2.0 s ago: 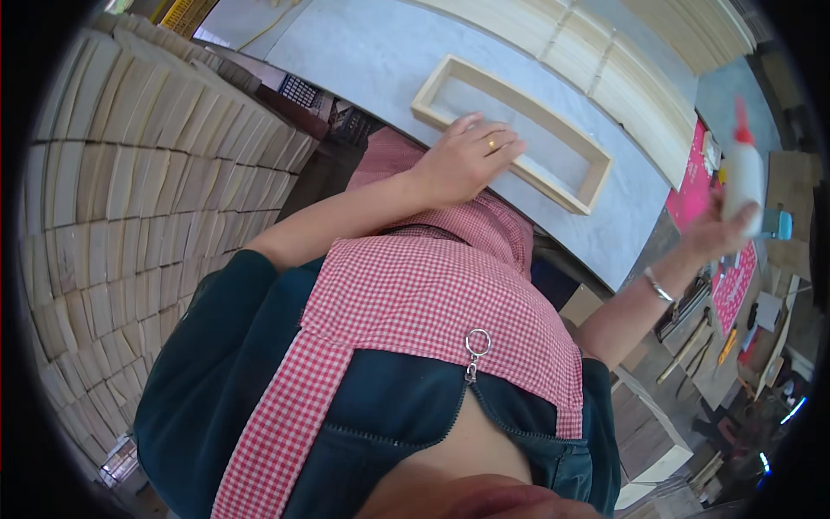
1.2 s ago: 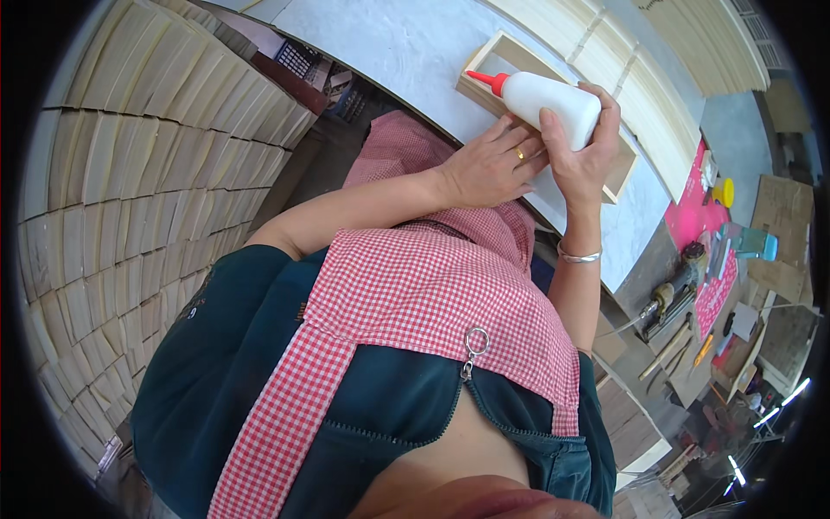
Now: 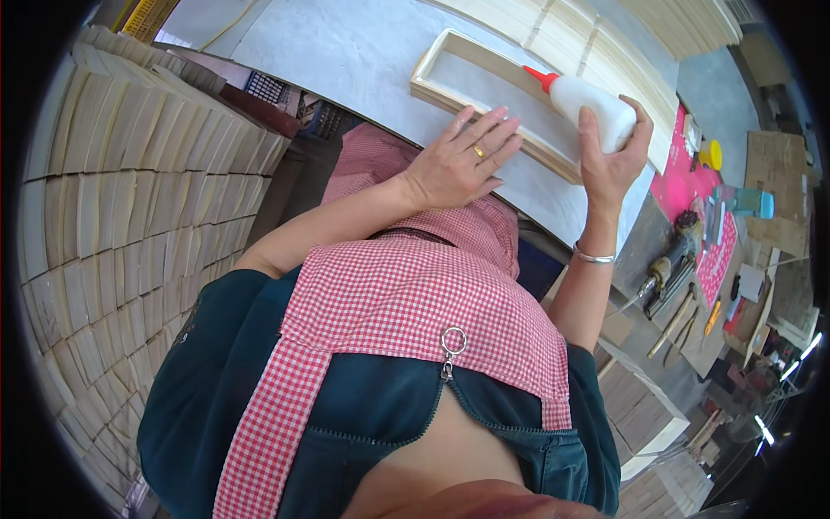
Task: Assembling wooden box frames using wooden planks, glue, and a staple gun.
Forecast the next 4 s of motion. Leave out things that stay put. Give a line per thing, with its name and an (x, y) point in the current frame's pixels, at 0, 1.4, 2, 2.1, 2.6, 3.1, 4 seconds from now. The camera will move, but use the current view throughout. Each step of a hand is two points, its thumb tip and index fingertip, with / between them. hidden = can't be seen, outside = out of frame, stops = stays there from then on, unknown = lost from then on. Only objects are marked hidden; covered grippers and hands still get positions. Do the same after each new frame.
white glue bottle with red nozzle: (590, 109) (618, 195) (522, 132) (543, 145) (620, 227) (659, 224) (688, 175)
left hand: (495, 179)/(520, 138) (493, 186)/(514, 147) (483, 184)/(492, 147) (483, 184)/(494, 146) (476, 182)/(492, 146) (415, 166)/(433, 132) (367, 130)/(373, 123)
right hand: (582, 111)/(622, 98) (621, 202)/(649, 193) (514, 134)/(562, 111) (534, 149)/(582, 129) (619, 227)/(651, 223) (657, 230)/(676, 238) (712, 364)/(703, 382)

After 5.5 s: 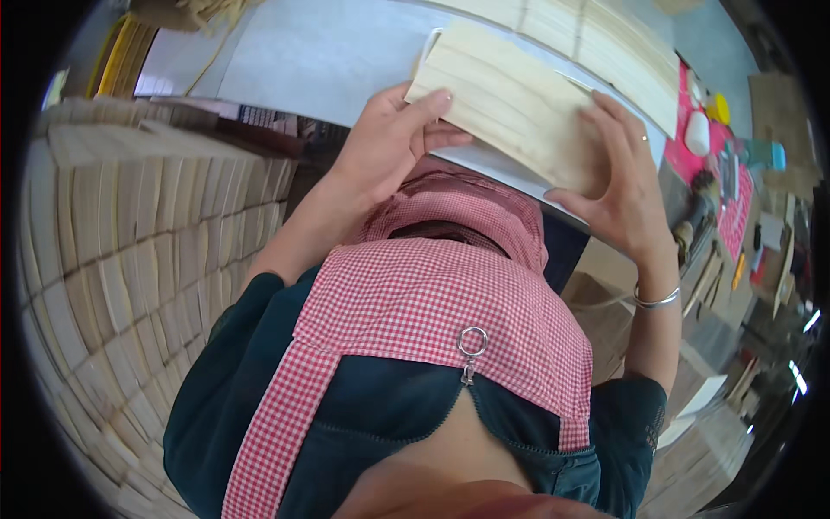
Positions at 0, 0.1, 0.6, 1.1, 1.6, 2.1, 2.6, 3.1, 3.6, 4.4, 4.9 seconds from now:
rectangular wooden box frame: (503, 89) (503, 89) (503, 89) (503, 89) (503, 89) (503, 89) (495, 124) (497, 127) (521, 140) (562, 141) (547, 155)
thin wooden panel: (512, 106) (489, 85) (504, 88) (495, 92) (495, 90) (496, 85) (517, 96) (519, 98) (542, 100) (519, 98) (524, 98)
left hand: (444, 99)/(457, 96) (403, 81)/(418, 78) (415, 99)/(408, 85) (403, 98)/(396, 85) (400, 92)/(402, 92) (398, 103)/(398, 87) (392, 97)/(383, 89) (383, 97)/(372, 92) (551, 155)/(561, 120) (552, 153)/(563, 126) (552, 146)/(565, 124)
right hand: (570, 190)/(592, 110) (567, 156)/(578, 81) (578, 136)/(580, 71) (568, 137)/(567, 80) (567, 141)/(566, 81) (569, 135)/(572, 85) (595, 170)/(601, 161) (598, 166)/(597, 164) (602, 122)/(606, 109) (585, 118)/(580, 117) (579, 159)/(577, 159)

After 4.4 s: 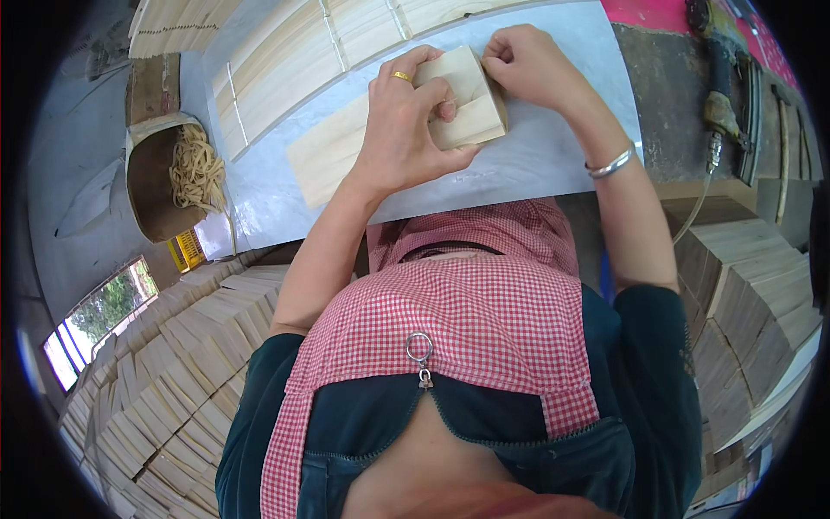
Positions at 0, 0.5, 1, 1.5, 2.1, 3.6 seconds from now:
rectangular wooden box frame: (495, 106) (484, 139) (488, 140) hidden hidden hidden
pneumatic staple gun: (726, 80) (726, 80) (726, 80) (726, 80) (734, 75) (573, 144)
left hand: (465, 147)/(442, 121) (462, 138)/(440, 119) (482, 128)/(453, 105) (469, 132)/(442, 115) (483, 134)/(457, 108) (490, 128)/(474, 85)
right hand: (493, 64)/(494, 65) (517, 118)/(518, 117) (521, 138)/(511, 128) (634, 71)/(649, 51) (718, 94)/(727, 109) (556, 165)/(581, 181)

